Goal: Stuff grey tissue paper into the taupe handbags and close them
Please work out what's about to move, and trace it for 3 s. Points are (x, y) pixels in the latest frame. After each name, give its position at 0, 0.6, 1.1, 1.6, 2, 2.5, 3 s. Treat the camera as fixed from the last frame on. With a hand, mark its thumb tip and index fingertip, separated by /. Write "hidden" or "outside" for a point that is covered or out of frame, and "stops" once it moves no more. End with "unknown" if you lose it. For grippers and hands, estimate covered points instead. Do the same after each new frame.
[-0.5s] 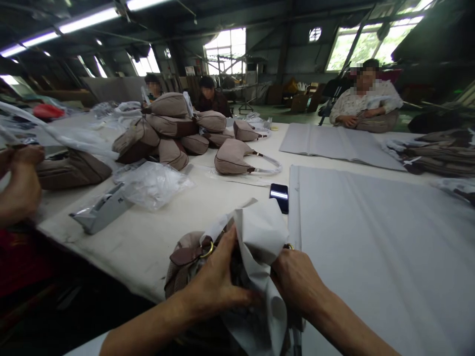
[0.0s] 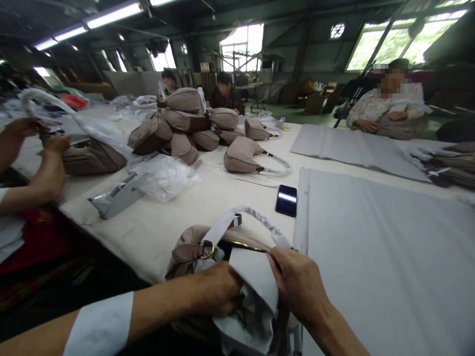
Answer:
taupe handbag: (226, 287) (241, 289) (239, 270) (243, 274) (245, 281) stops
crumpled grey tissue paper: (249, 297) (250, 279) (221, 261) (237, 273) (256, 268) (254, 275) (247, 268)
left hand: (239, 299)/(255, 294) (247, 250)/(259, 242) (209, 213)/(227, 215) (226, 225)/(231, 222) (224, 251)/(228, 247) (224, 273)/(223, 273) (236, 276)/(230, 273)
right hand: (272, 257)/(273, 270) (283, 267)/(272, 252) (236, 291)/(236, 289) (248, 293)/(237, 278) (294, 282)/(284, 282) (278, 287)/(277, 284) (276, 283)/(272, 275)

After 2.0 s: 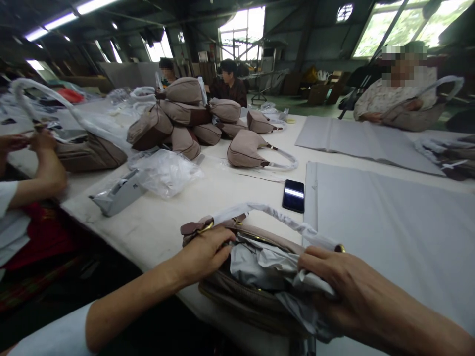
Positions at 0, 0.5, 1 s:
crumpled grey tissue paper: (271, 272) (267, 278) (260, 271)
left hand: (235, 253)/(239, 248) (235, 275)/(233, 274) (248, 279)/(242, 276)
right hand: (315, 289)/(305, 289) (295, 291)/(293, 288) (292, 287)/(287, 278)

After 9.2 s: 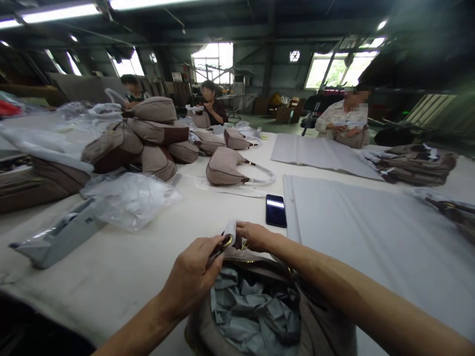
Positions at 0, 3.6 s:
taupe handbag: (263, 311) (214, 278)
crumpled grey tissue paper: (254, 311) (198, 272)
flat grey tissue paper sheet: (375, 242) (468, 317)

